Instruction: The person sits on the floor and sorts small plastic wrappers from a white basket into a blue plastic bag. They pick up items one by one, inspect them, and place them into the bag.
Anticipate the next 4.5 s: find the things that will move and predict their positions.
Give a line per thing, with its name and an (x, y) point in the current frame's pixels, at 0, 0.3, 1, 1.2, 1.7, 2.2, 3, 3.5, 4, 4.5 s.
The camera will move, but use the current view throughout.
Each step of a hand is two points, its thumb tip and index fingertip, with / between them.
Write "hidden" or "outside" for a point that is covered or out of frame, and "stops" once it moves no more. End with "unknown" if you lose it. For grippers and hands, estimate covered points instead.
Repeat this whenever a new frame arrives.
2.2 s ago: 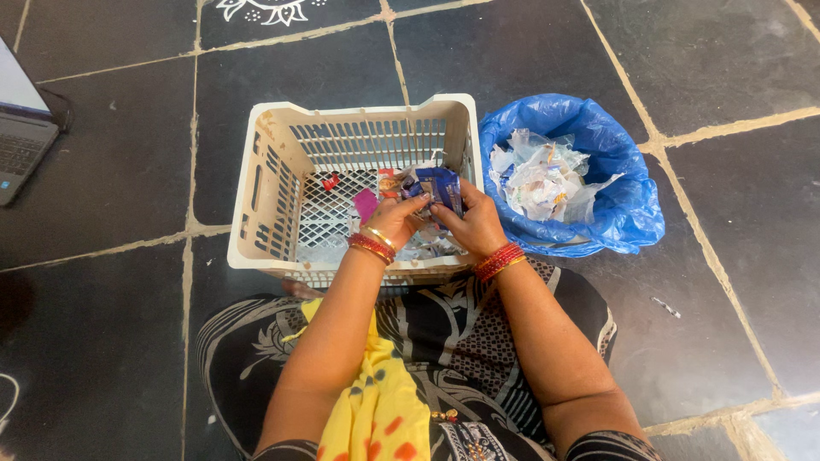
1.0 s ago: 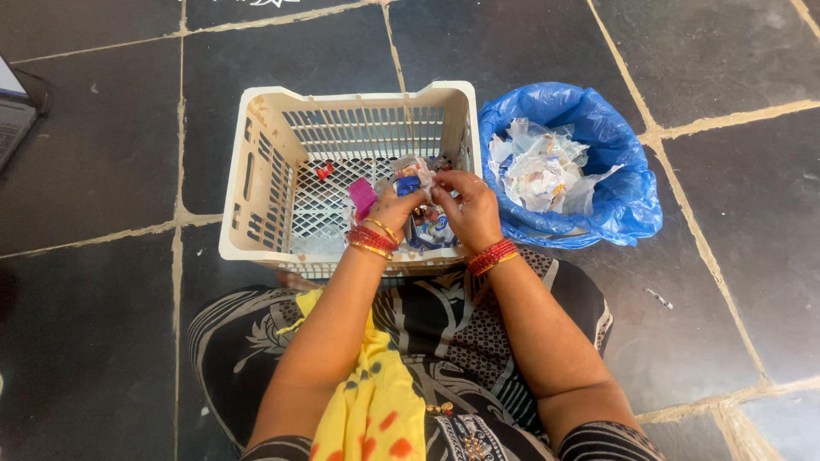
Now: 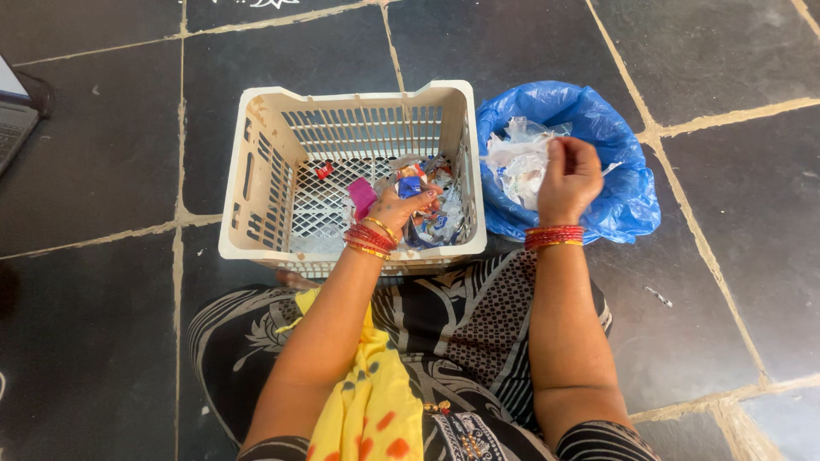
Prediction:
blue Oreo wrapper: (410, 188) (422, 194) (424, 197) (425, 198) (431, 196) (439, 192) (521, 139) (544, 162) stops
left hand: (432, 193)/(436, 189) (442, 205)/(447, 200) (446, 213)/(455, 206) (447, 218)/(454, 207) (441, 217)/(446, 211) (441, 218)/(451, 201) (429, 190)/(439, 182) (429, 191)/(440, 178) (433, 196)/(443, 181) (420, 180)/(434, 174)
right hand: (557, 141)/(559, 140) (522, 152)/(529, 137) (535, 150)/(538, 144) (492, 163)/(497, 152) (442, 190)/(447, 187) (453, 183)/(452, 171) (560, 144)/(573, 136) (440, 204)/(439, 186) (515, 158)/(523, 151) (433, 212)/(434, 204)

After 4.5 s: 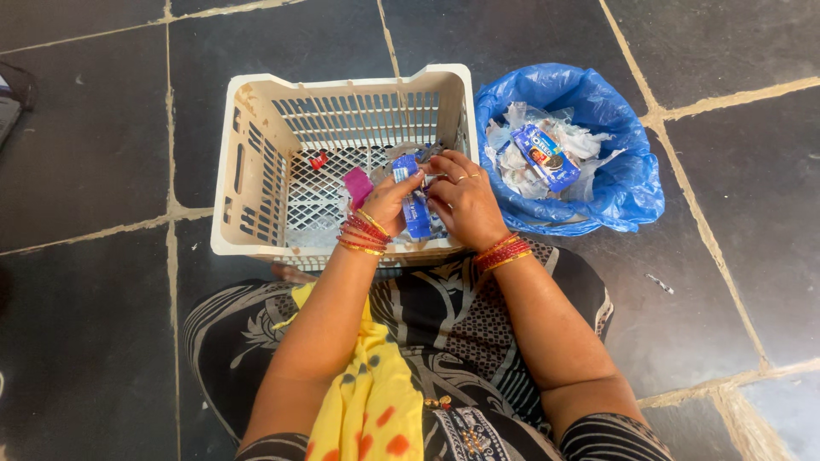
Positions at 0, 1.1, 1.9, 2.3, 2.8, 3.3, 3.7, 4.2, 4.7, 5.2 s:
narrow blue wrapper: (413, 197) (417, 200) (408, 191) (418, 200) (419, 204) (444, 182) (553, 117) (524, 122) stops
left hand: (418, 170)/(432, 164) (428, 183)/(442, 168) (423, 173)/(428, 170) (434, 185)/(445, 167) (437, 191)/(451, 179) (440, 200)/(455, 195) (417, 183)/(427, 161) (446, 237)/(458, 181) (433, 197)/(439, 190) (414, 162)/(423, 160)
right hand: (432, 204)/(433, 195) (459, 184)/(462, 176) (525, 147)/(532, 141) (447, 190)/(446, 181) (496, 160)/(502, 137) (475, 171)/(474, 162) (579, 138)/(601, 122) (550, 140)/(563, 123) (534, 142)/(539, 132) (497, 160)/(496, 152)

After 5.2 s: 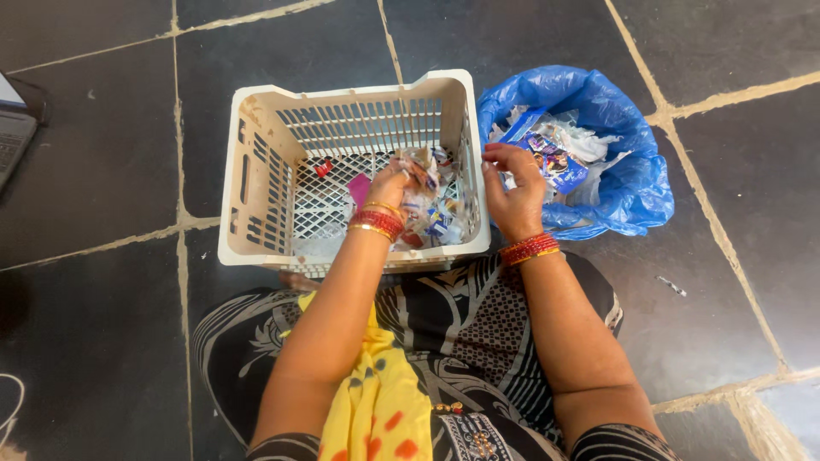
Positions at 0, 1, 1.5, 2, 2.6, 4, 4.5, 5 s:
small tan and white scrap: hidden (461, 158) (430, 189) (431, 188) (477, 159) (520, 172) stops
white, yellow and red snack wrapper: hidden hidden hidden (419, 173) (428, 172) (429, 178) (440, 180) (438, 176)
left hand: (410, 167)/(419, 165) (418, 192)/(426, 186) (411, 192)/(423, 178) (424, 190)/(431, 181) (422, 177)/(429, 173) (435, 191)/(440, 195) (441, 195)/(445, 195) (434, 191)/(436, 192)
right hand: (489, 165)/(488, 157) (472, 155)/(471, 153) (443, 185)/(437, 174) (440, 186)/(440, 174) (487, 161)/(487, 154) (442, 188)/(440, 176) (471, 170)/(470, 162) (504, 158)/(501, 150)

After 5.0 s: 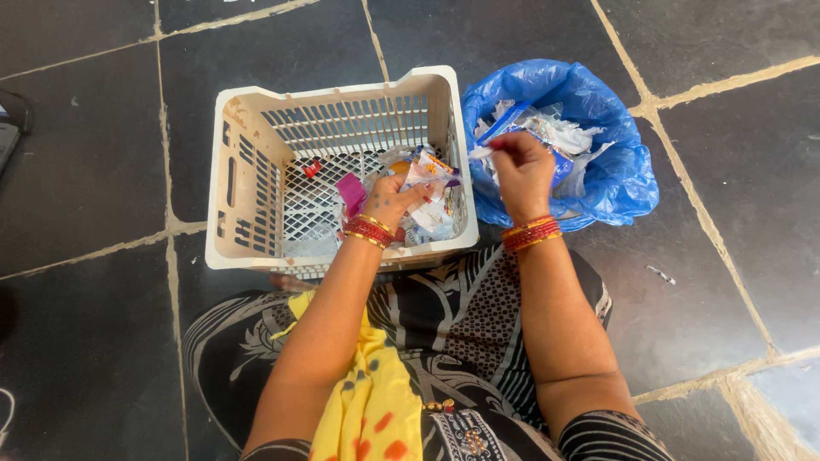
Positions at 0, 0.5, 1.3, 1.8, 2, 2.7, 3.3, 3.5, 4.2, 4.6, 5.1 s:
white, yellow and red snack wrapper: (430, 172) (425, 170) (430, 168) (428, 169) (424, 177) (424, 178) (419, 177) (422, 181) (426, 163) (524, 121) (520, 162)
small purple wrapper: hidden hidden hidden hidden hidden hidden hidden hidden hidden (428, 176) (440, 165)
left hand: (427, 187)/(429, 188) (427, 184)/(430, 184) (427, 184)/(430, 183) (433, 194)/(433, 185) (432, 192)/(431, 183) (427, 190)/(427, 181) (429, 193)/(429, 184) (432, 198)/(432, 186) (410, 173)/(417, 172) (418, 178)/(421, 179) (424, 184)/(427, 181)
right hand: (496, 152)/(493, 145) (432, 195)/(440, 184) (545, 136)/(551, 126) (443, 185)/(447, 181) (476, 161)/(478, 160) (481, 167)/(505, 183) (433, 188)/(435, 171) (435, 189)/(438, 184) (446, 186)/(443, 179) (531, 142)/(541, 129) (458, 171)/(466, 169)

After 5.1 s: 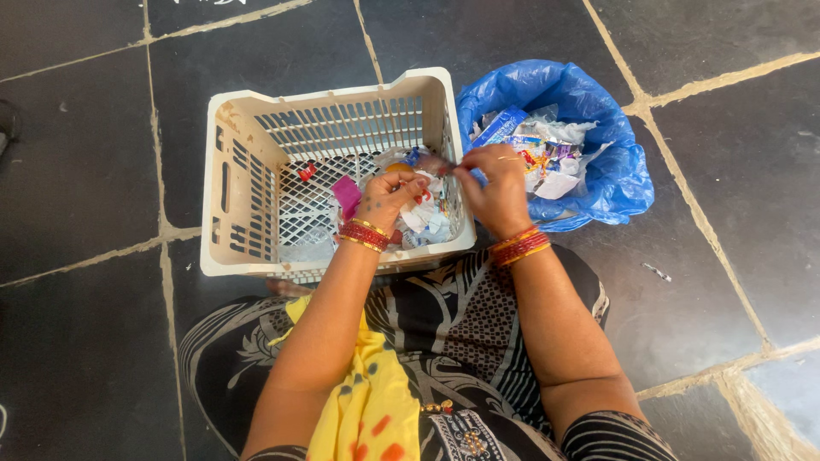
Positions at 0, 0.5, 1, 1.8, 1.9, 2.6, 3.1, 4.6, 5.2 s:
small purple wrapper: (438, 165) (500, 143) (500, 143) (500, 143) (500, 143) (500, 143) (500, 143) hidden hidden
white wrapper with red lettering: (418, 207) (423, 203) (421, 207) (479, 143) (526, 121) (534, 144) stops
left hand: (421, 183)/(424, 180) (428, 191)/(425, 155) (424, 187)/(427, 174) (411, 169)/(426, 175) (420, 178)/(430, 168) (422, 204)/(438, 166) (427, 192)/(428, 151) (403, 195)/(408, 188) (411, 167)/(408, 159)
right hand: (456, 170)/(463, 167) (443, 184)/(447, 157) (507, 147)/(505, 136) (491, 153)/(495, 143) (525, 138)/(535, 125) (466, 169)/(467, 159) (430, 197)/(429, 182) (509, 153)/(512, 137) (460, 175)/(470, 142)

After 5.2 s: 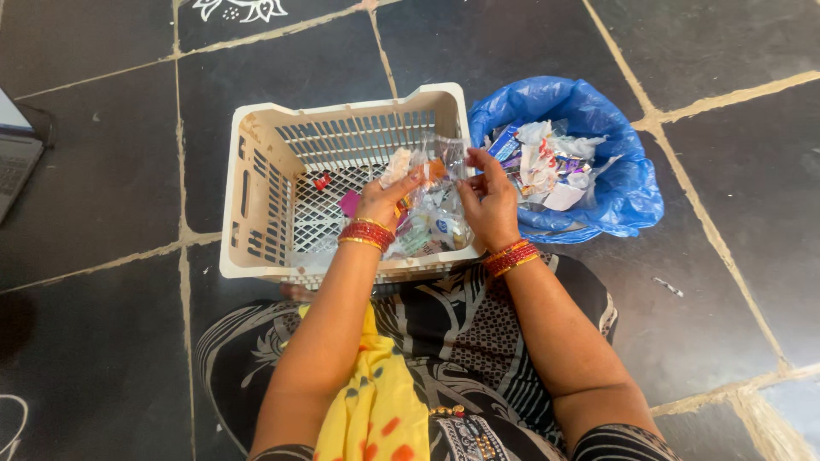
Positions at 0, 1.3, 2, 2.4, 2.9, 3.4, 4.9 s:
clear plastic pouch: (442, 164) (529, 146) (535, 154) stops
bunch of orange and clear wrappers: (413, 173) (404, 185) (403, 187) (402, 194) (403, 203) (403, 205) (407, 210)
white plastic scrap: hidden hidden (421, 167) (509, 139) hidden hidden hidden
thin white wrapper strip: hidden hidden hidden (420, 172) (427, 176) (494, 140) hidden
small blue and white wrapper: hidden hidden hidden hidden hidden (423, 186) (443, 185)
left hand: (414, 177)/(412, 170) (394, 189)/(400, 180) (392, 193)/(394, 182) (391, 197)/(392, 188) (392, 199)/(392, 197) (394, 201)/(393, 197) (398, 203)/(397, 203)
right hand: (460, 184)/(470, 153) (506, 175)/(518, 186) (435, 178)/(436, 162) (532, 135)/(537, 128) (436, 187)/(438, 179) (514, 142)/(516, 139) (463, 167)/(466, 164)

